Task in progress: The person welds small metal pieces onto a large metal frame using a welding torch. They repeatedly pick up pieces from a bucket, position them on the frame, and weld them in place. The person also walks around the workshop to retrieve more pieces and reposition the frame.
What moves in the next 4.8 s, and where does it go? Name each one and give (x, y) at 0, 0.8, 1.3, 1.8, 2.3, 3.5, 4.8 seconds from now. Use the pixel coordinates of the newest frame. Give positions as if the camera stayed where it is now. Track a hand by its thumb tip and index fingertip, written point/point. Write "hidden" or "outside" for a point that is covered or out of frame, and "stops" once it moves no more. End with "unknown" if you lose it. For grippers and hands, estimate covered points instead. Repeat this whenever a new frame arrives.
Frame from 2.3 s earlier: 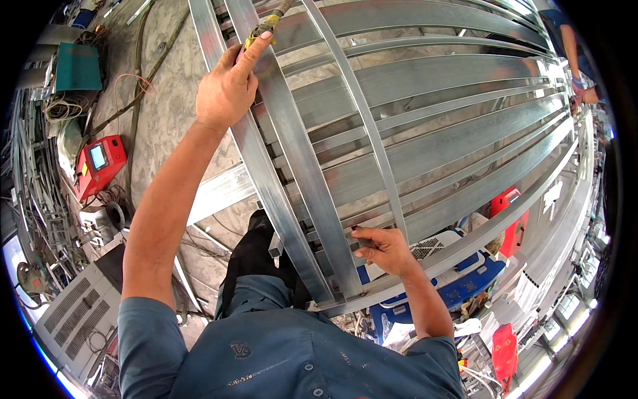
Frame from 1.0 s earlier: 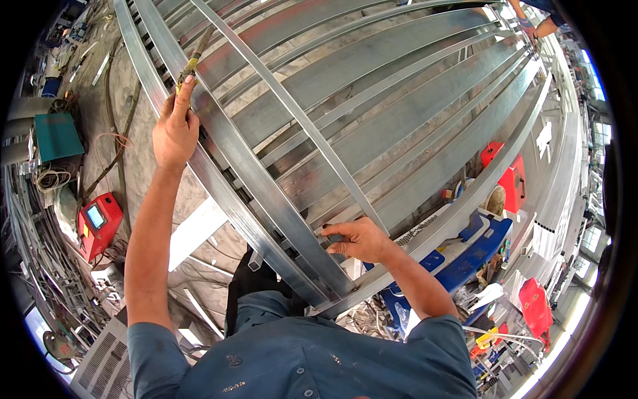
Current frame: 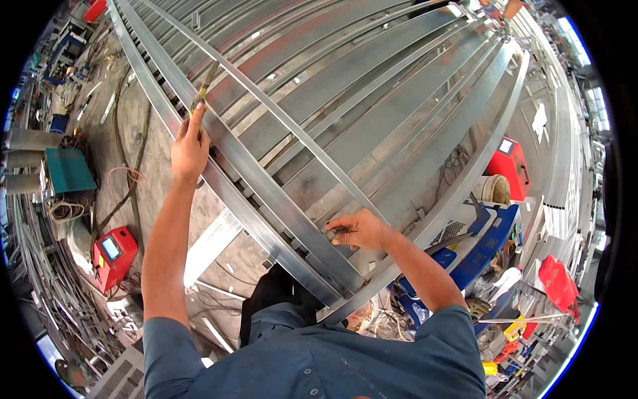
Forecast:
yellow-taped welding torch: (199, 98) (188, 296) (271, 295) (279, 296) (287, 288) (297, 278) (299, 274)
left hand: (200, 134)/(200, 105) (200, 315)/(186, 295) (262, 317)/(271, 305) (262, 318)/(278, 307) (271, 312)/(288, 296) (280, 305)/(298, 284) (279, 302)/(299, 281)

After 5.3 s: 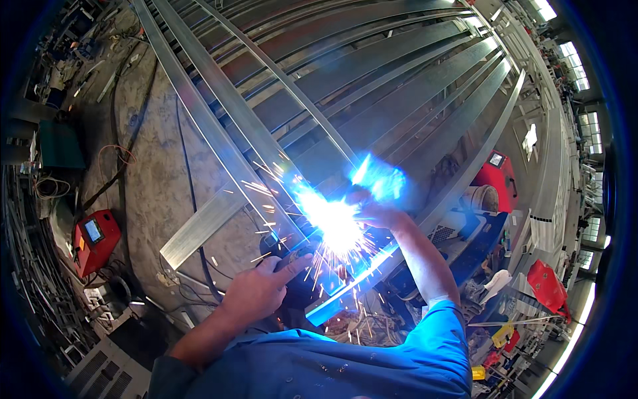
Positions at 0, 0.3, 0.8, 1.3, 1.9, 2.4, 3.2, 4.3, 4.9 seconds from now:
yellow-taped welding torch: (302, 253) (300, 253) (303, 250) (299, 251) (299, 248) (303, 248) (234, 237) (207, 210) (159, 201)
left hand: (279, 286)/(306, 256) (276, 287)/(304, 258) (277, 284)/(305, 255) (278, 283)/(305, 254) (275, 286)/(300, 255) (279, 282)/(307, 253) (231, 269)/(239, 244) (214, 240)/(209, 211) (168, 227)/(155, 194)
right hand: (348, 217)/(341, 209) (340, 217)/(333, 208) (344, 209)/(335, 201) (347, 210)/(336, 196) (345, 206)/(338, 200) (378, 209)/(372, 205) (367, 211)/(362, 203) (386, 223)/(384, 219) (340, 337)/(345, 332)

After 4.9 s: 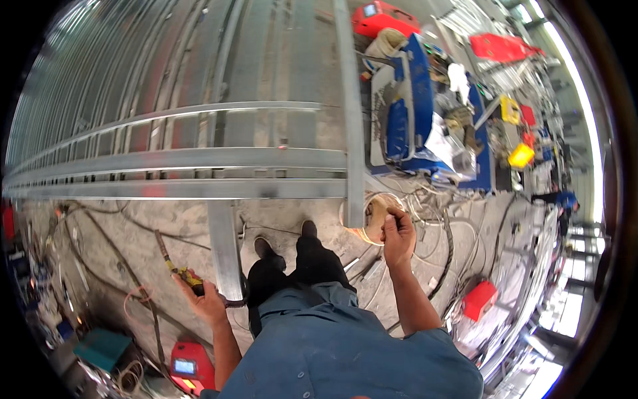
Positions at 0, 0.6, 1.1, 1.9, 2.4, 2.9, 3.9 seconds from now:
yellow-taped welding torch: (183, 274) (181, 278) (181, 281) (183, 285) (203, 263) (196, 271) (205, 274)
bunch of short metal tube pieces: hidden hidden hidden (400, 218) (365, 284) (271, 176) (175, 149)
left hand: (207, 283)/(177, 273) (192, 278)/(168, 271) (163, 278)/(148, 269) (200, 281)/(171, 282) (224, 270)/(195, 265) (220, 273)/(192, 274) (228, 273)/(203, 277)
right hand: (387, 217)/(386, 211) (377, 233)/(378, 227) (343, 225)/(343, 219) (396, 220)/(396, 205) (360, 294)/(352, 276) (272, 180)/(265, 159) (172, 147)/(179, 133)

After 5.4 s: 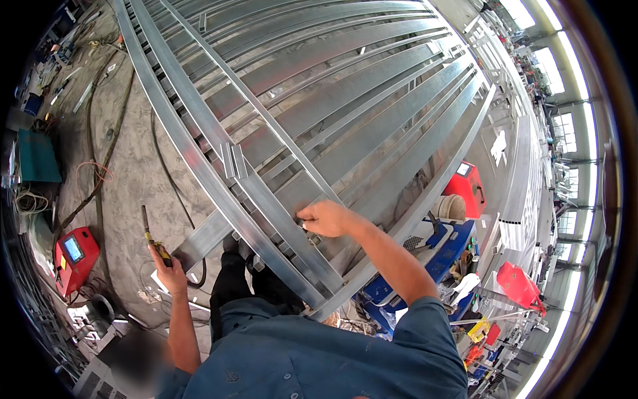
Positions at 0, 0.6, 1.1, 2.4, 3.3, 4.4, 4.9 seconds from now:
yellow-taped welding torch: (157, 246) (153, 247) (149, 246) (151, 246) (152, 244) (246, 266) (276, 264)
left hand: (172, 262)/(150, 244) (167, 260)/(145, 243) (165, 259)/(142, 241) (164, 258)/(142, 238) (167, 257)/(142, 237) (236, 294)/(242, 271) (258, 295)/(276, 269)

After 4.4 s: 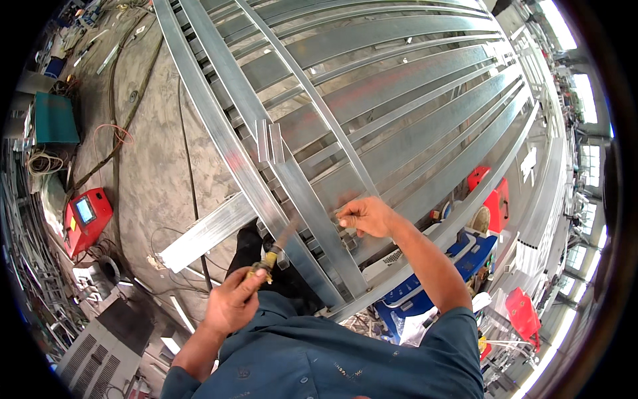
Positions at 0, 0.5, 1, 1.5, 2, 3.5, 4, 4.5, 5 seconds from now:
yellow-taped welding torch: (268, 261) (302, 263) (304, 260) (308, 259) (307, 263) (306, 266) (308, 263) (295, 267) (304, 262)
left hand: (253, 290)/(263, 269) (276, 294)/(302, 270) (278, 291)/(305, 267) (282, 294)/(308, 267) (286, 290)/(312, 267) (284, 294)/(312, 271) (282, 289)/(312, 269) (266, 301)/(296, 275) (276, 293)/(305, 268)
right hand: (339, 221)/(341, 219) (340, 221)/(341, 219) (340, 221)/(341, 219) (344, 221)/(341, 220) (347, 222)/(344, 219) (345, 221)/(338, 213) (347, 223)/(345, 210) (338, 218)/(342, 213) (411, 231)/(403, 235)

